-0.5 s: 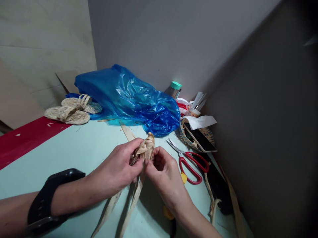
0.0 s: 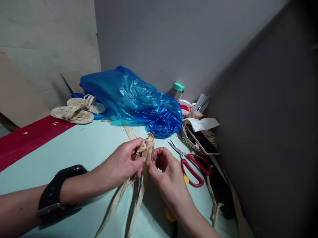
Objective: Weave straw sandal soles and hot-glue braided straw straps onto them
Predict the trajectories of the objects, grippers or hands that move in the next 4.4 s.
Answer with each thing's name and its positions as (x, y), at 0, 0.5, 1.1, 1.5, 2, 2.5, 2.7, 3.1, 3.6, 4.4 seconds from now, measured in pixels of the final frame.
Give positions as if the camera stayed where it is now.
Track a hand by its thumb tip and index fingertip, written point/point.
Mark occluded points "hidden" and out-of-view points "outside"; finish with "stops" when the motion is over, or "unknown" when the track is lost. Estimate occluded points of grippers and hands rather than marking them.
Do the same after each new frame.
partly braided bunch of straw strips: (146, 152) (152, 160) (148, 155) (150, 158) (152, 160) (147, 153) (149, 150) (146, 152) (143, 151) (119, 143)
left hand: (147, 159)/(149, 156) (140, 166)/(156, 153) (140, 160)/(151, 152) (141, 167)/(152, 160) (141, 172)/(157, 160) (149, 163)/(154, 150) (150, 159)/(149, 153) (153, 146)/(150, 152) (157, 149)/(145, 148) (128, 135)/(117, 151)
right hand: (146, 160)/(151, 160) (144, 166)/(146, 162) (144, 161)/(148, 162) (141, 164)/(145, 160) (142, 166)/(147, 160) (147, 162)/(153, 158) (154, 155)/(158, 154) (149, 164)/(146, 155) (145, 169)/(146, 157) (135, 181)/(129, 179)

